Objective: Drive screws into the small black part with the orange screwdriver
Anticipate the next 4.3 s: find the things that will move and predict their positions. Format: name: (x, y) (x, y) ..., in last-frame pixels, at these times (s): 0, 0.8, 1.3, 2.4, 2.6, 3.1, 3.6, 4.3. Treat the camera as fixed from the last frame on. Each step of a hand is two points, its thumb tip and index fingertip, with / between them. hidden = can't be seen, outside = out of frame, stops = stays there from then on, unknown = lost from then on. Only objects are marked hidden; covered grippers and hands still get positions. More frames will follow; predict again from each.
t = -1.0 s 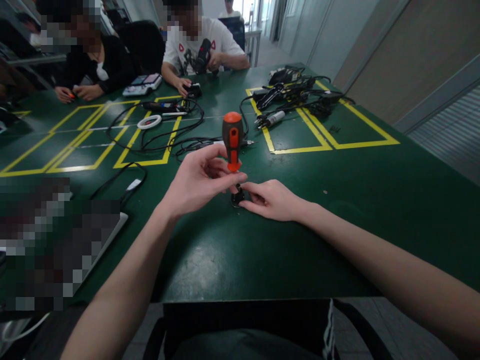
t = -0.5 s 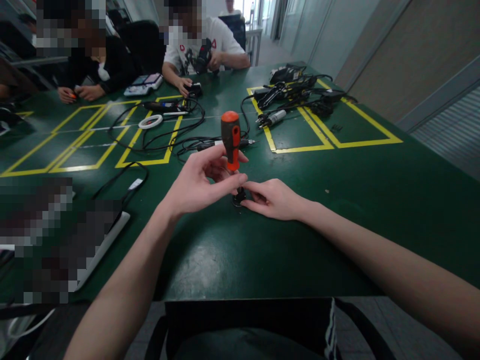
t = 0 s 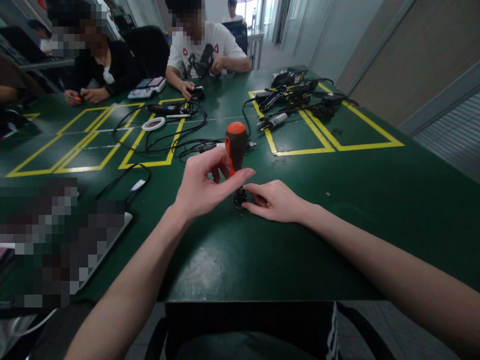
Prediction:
orange and black screwdriver: (236, 152) (211, 149) (229, 186) (234, 198) (235, 195) (224, 183) (197, 143) (266, 171)
small black part: (241, 198) (245, 196) (252, 190) (256, 197) (256, 193) (252, 186) (249, 192) (269, 194)
left hand: (253, 171)/(237, 174) (237, 153)/(203, 100) (235, 192)/(239, 177) (247, 205)/(241, 202) (245, 202)/(247, 194) (229, 188)/(233, 178) (205, 141)/(183, 117) (263, 187)/(277, 157)
right hand: (242, 205)/(238, 197) (240, 207)/(244, 203) (249, 198)/(255, 198) (252, 204)/(260, 204) (252, 202)/(259, 200) (245, 195)/(253, 192) (247, 189)/(251, 190) (253, 192)/(255, 197)

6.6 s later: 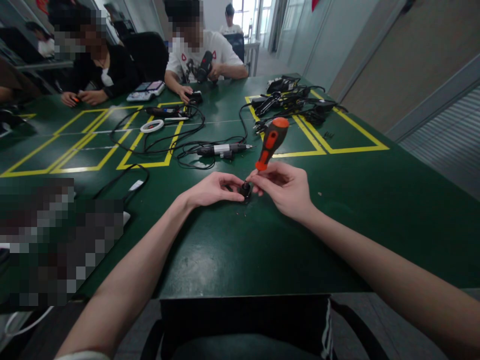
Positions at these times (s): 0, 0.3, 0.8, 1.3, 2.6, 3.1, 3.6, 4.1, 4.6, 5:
orange and black screwdriver: (270, 147) (266, 144) (271, 146) (269, 148) (266, 150) (263, 153) (267, 151) (265, 155) (270, 152) (261, 150)

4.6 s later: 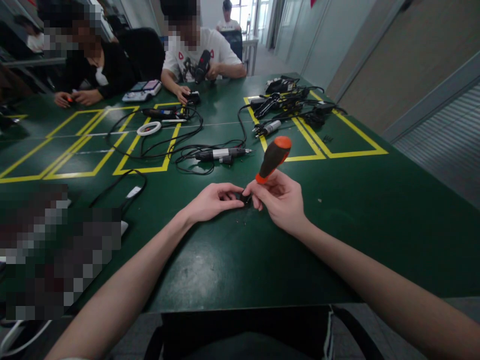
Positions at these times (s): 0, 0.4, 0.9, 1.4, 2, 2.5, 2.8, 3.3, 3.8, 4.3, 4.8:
orange and black screwdriver: (271, 162) (261, 159) (259, 162) (260, 158) (260, 154) (258, 157) (268, 160) (270, 162) (270, 157) (271, 156) (273, 155)
right hand: (248, 185)/(256, 188) (250, 185)/(250, 181) (249, 186)/(247, 188) (248, 184)/(248, 190) (248, 183)/(248, 188) (248, 182)/(247, 190) (249, 184)/(254, 182) (246, 188)/(252, 186) (249, 184)/(253, 183) (256, 180)/(251, 186) (256, 179)/(253, 189)

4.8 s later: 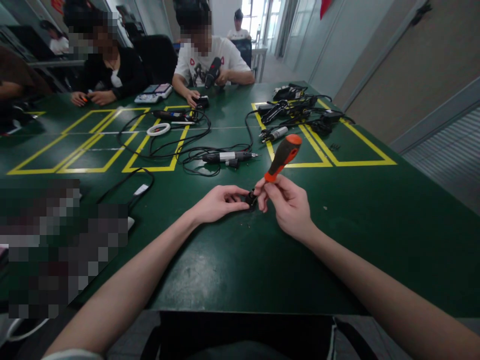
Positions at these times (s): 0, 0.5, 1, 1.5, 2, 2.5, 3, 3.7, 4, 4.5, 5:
right hand: (263, 183)/(258, 192) (261, 184)/(260, 191) (256, 187)/(260, 193) (257, 189)/(263, 192) (259, 189)/(259, 191) (263, 187)/(261, 184) (272, 178)/(259, 178) (262, 174)/(262, 148) (262, 178)/(259, 127) (267, 159)/(250, 146) (271, 152)/(251, 154)

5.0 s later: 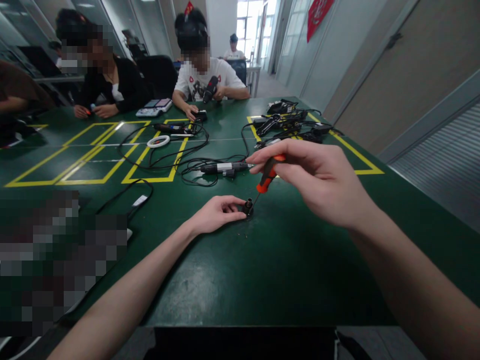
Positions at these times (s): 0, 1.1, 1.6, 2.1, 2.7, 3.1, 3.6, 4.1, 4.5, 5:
orange and black screwdriver: (268, 175) (259, 180) (257, 179) (265, 177) (267, 175) (274, 179) (287, 178) (266, 176) (295, 182) (293, 174)
right hand: (264, 165)/(246, 167) (258, 165)/(252, 166) (253, 161)/(246, 165) (248, 159)/(256, 167) (255, 175)/(253, 172) (252, 173)/(262, 169) (267, 174)/(282, 165) (257, 188)/(265, 152) (276, 181)/(277, 178) (273, 173)/(298, 137)

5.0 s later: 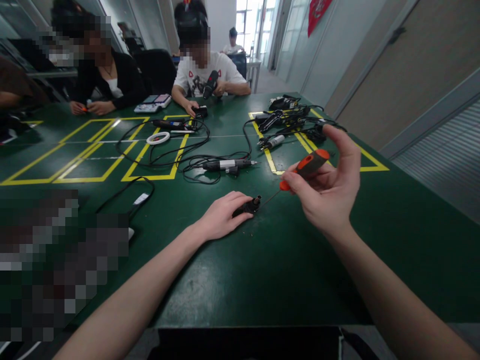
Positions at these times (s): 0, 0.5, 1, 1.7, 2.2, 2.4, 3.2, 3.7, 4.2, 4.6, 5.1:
orange and black screwdriver: (303, 171) (307, 172) (309, 171) (307, 171) (310, 172) (310, 173) (287, 168) (274, 167) (274, 166) (267, 167) (266, 163)
left hand: (253, 216)/(255, 204) (253, 215)/(255, 205) (251, 211)/(255, 206) (250, 211)/(255, 205) (251, 212)/(255, 201) (252, 213)/(254, 202) (253, 219)/(247, 206) (251, 216)/(250, 200) (250, 214)/(245, 207) (247, 209)/(250, 200) (246, 202)/(249, 183)
right hand: (281, 170)/(309, 132) (301, 161)/(311, 149) (312, 151)/(314, 151) (312, 154)/(311, 151) (299, 166)/(306, 157) (295, 166)/(297, 174) (265, 184)/(270, 171) (265, 184)/(266, 170) (268, 179)/(260, 180) (262, 182)/(260, 178) (265, 176)/(256, 176)

